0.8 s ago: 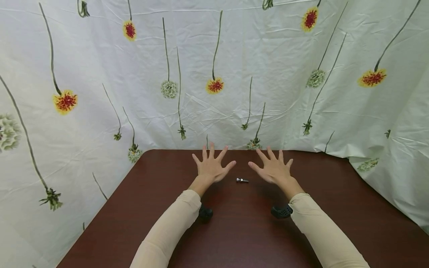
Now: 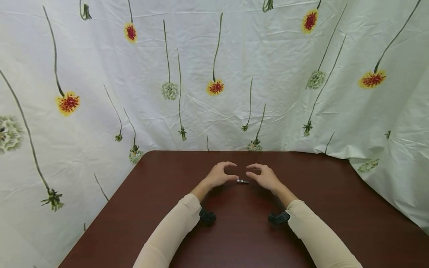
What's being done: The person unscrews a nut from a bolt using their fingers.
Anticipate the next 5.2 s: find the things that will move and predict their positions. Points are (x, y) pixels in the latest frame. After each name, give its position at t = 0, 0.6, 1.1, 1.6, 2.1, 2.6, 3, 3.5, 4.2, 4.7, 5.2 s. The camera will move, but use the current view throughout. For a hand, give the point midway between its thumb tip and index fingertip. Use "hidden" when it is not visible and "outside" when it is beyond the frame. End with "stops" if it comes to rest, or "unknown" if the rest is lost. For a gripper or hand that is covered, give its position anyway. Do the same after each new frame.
silver metal bolt: (243, 182) (243, 182) (244, 175) (244, 162) stops
small silver nut: (242, 182) (242, 182) (244, 175) (244, 162) stops
left hand: (229, 171) (232, 181) (233, 175) (234, 163) (234, 159) stops
right hand: (238, 170) (237, 182) (238, 176) (238, 164) (236, 159) stops

